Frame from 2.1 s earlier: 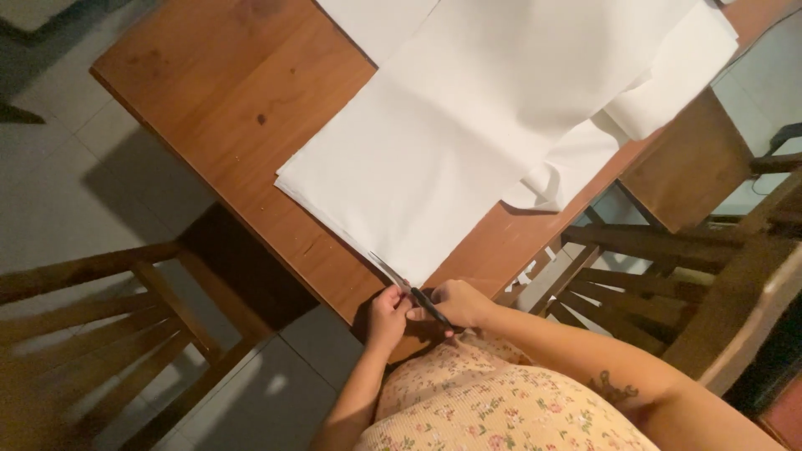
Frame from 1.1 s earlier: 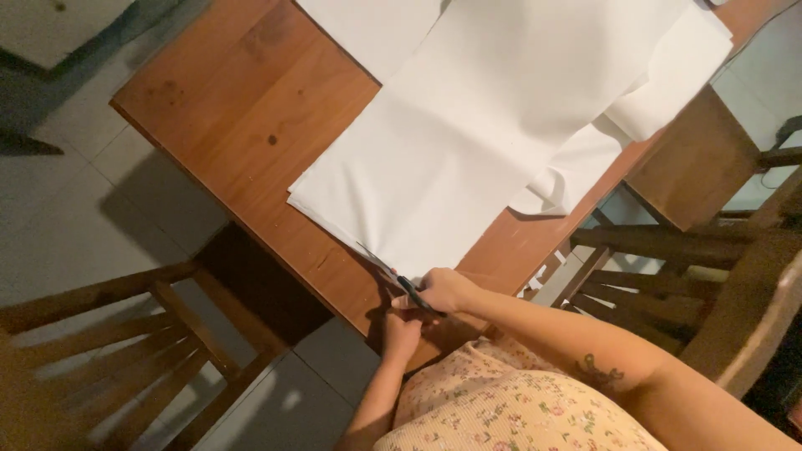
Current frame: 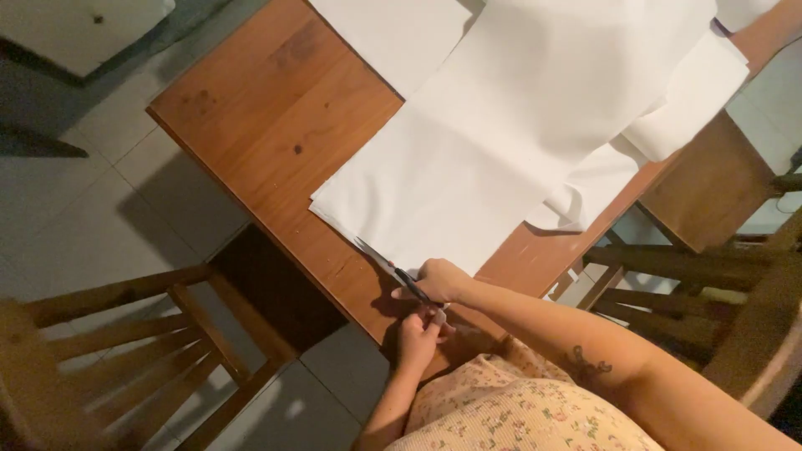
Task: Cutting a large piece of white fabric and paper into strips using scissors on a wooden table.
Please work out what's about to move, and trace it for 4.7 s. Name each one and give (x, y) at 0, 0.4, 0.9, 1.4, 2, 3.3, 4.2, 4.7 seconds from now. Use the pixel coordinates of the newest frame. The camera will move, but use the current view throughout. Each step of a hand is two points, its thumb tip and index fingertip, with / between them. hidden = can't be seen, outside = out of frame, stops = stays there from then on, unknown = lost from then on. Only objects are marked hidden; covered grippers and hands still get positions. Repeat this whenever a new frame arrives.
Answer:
black and red scissors: (397, 272) (388, 265) (378, 257) (366, 246) (353, 236) (348, 261) (618, 292) (625, 171)
long white fabric panel: (501, 129) (501, 129) (501, 129) (501, 129) (501, 129) (501, 129) (521, 115) (508, 123)
thin white fabric offcut: (432, 313) (429, 307) (421, 300) (414, 292) (400, 279) (406, 292) (606, 290) hidden
left hand: (442, 313)/(441, 315) (441, 312)/(445, 317) (441, 312)/(445, 316) (442, 313)/(446, 319) (443, 313)/(446, 318) (437, 343)/(431, 348) (456, 273)/(439, 256) (394, 235)/(388, 237)
right hand: (396, 293)/(420, 301) (379, 286)/(418, 289) (366, 277)/(401, 284) (352, 267)/(392, 278) (340, 256)/(376, 264) (360, 290)/(382, 288) (660, 322)/(660, 306) (612, 197)/(623, 200)

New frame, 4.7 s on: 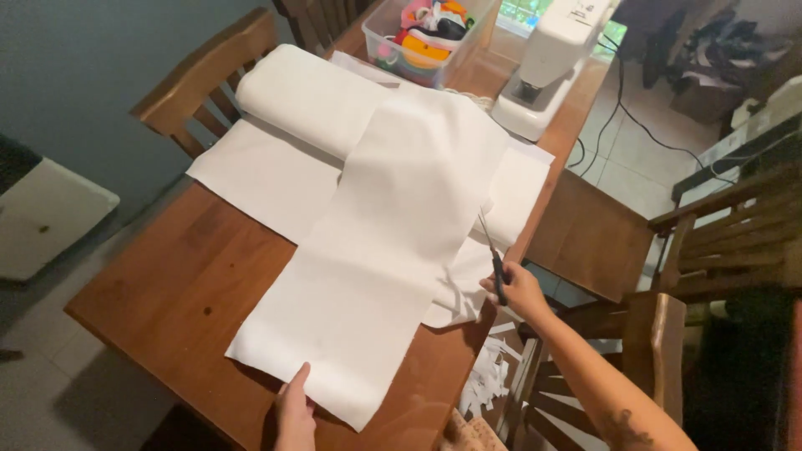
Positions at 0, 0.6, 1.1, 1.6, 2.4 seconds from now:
black and red scissors: (495, 257) (519, 183) (502, 148) (510, 163) (522, 187)
long white fabric panel: (382, 244) (386, 259) (388, 269) (390, 258) (388, 257)
right hand: (484, 283)/(495, 283) (514, 208)/(528, 203) (492, 161)/(494, 156) (443, 133)/(457, 126) (458, 126)/(481, 132)

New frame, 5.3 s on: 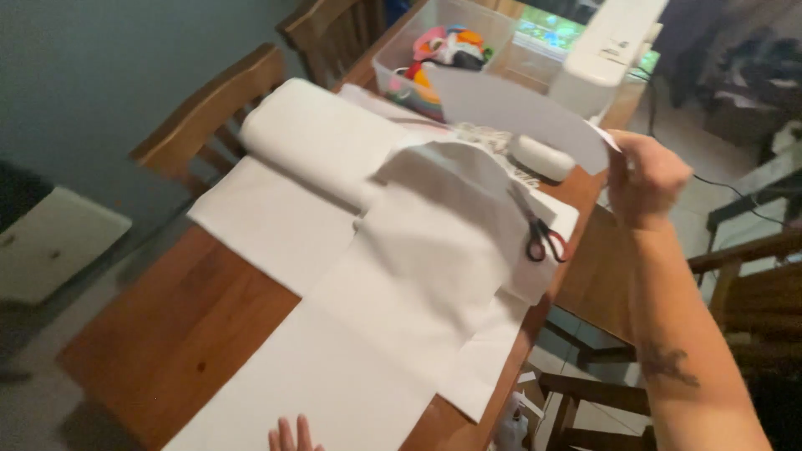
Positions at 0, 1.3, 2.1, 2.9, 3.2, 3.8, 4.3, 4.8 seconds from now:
black and red scissors: (536, 228) (536, 228) (536, 228) (536, 228) (536, 228) (556, 230) (461, 450) outside
white paper sheet: (520, 110) outside outside outside outside stops
left hand: (319, 446)/(302, 418) outside outside outside outside outside outside outside/(318, 441)
right hand: (609, 140)/(609, 137) outside outside outside (515, 294)/(523, 288) (560, 243)/(570, 248) outside outside

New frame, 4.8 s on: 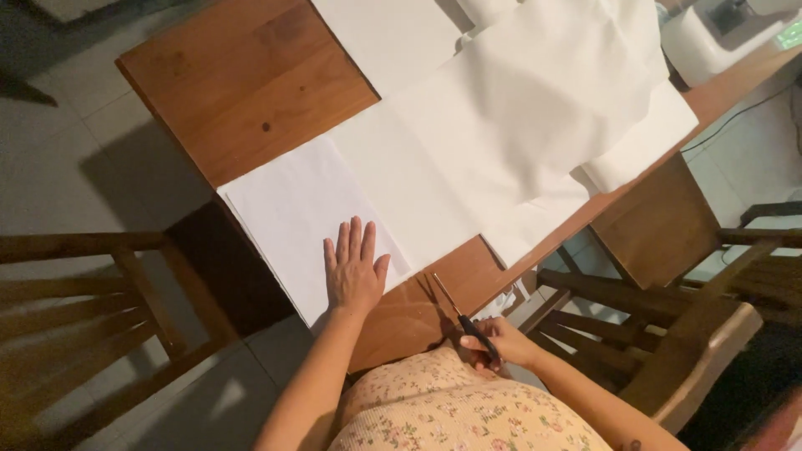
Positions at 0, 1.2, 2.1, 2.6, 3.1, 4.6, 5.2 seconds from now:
black and red scissors: (466, 323) (437, 303) (430, 295) (426, 289) (427, 287) (419, 274) (419, 273)
right hand: (461, 340)/(479, 353) (426, 325)/(446, 336) (422, 311)/(435, 329) (420, 308)/(432, 321) (422, 310)/(439, 326) (415, 290)/(427, 310) (414, 292)/(421, 306)

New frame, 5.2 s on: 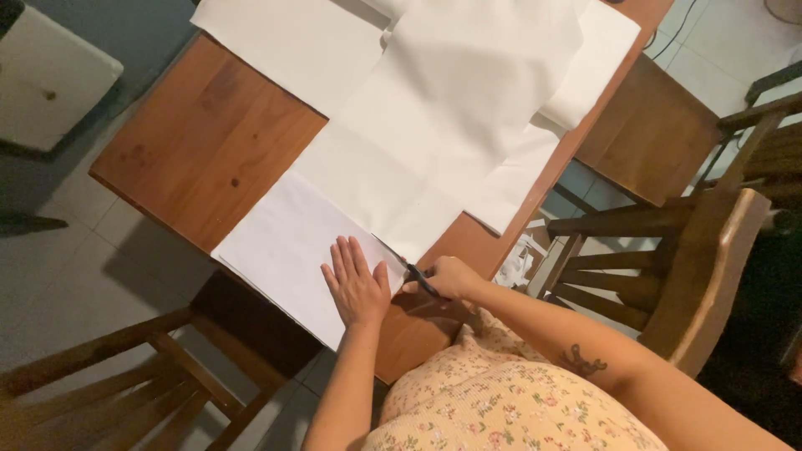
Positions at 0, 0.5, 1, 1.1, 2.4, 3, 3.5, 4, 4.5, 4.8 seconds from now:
black and red scissors: (412, 269) (404, 264) (403, 263) (403, 263) (390, 255) (381, 249) (374, 244) (365, 236) (356, 230) (356, 229)
left hand: (383, 263)/(353, 240) (383, 265)/(351, 240) (383, 263)/(351, 241) (383, 263)/(351, 241) (434, 300)/(417, 280) (429, 306)/(409, 276) (426, 307)/(402, 303) (434, 304)/(405, 285) (429, 309)/(408, 266) (430, 307)/(409, 267)
right hand: (415, 289)/(427, 299) (402, 281)/(415, 290) (407, 282)/(420, 287) (404, 282)/(418, 286) (390, 271)/(408, 280) (380, 267)/(396, 272) (369, 263)/(390, 268) (357, 257)/(381, 268) (354, 249)/(376, 260) (357, 243)/(376, 258)

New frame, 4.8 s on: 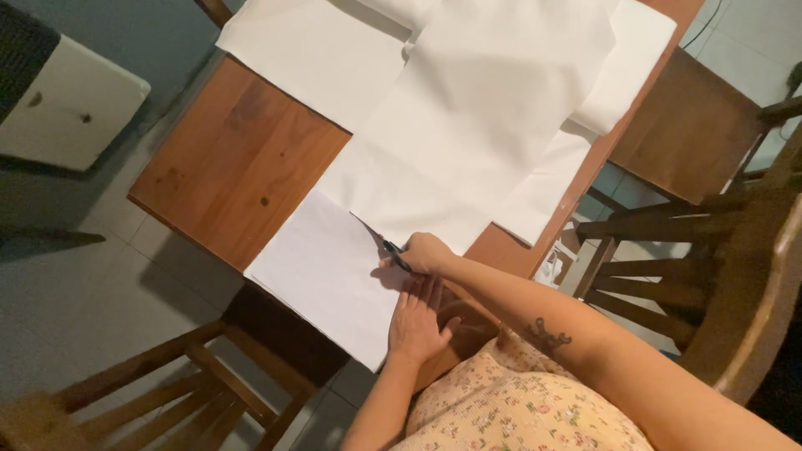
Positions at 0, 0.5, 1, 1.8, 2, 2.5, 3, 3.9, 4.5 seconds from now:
black and red scissors: (385, 244) (378, 239) (372, 234) (359, 222) (359, 223) (352, 218) (347, 214) (337, 204) (331, 200)
right hand: (387, 259)/(406, 273) (383, 256)/(399, 273) (375, 249)/(391, 267) (344, 240)/(383, 250) (346, 240)/(381, 253) (341, 235)/(373, 247) (332, 231)/(365, 240) (327, 223)/(357, 231) (323, 220)/(356, 229)

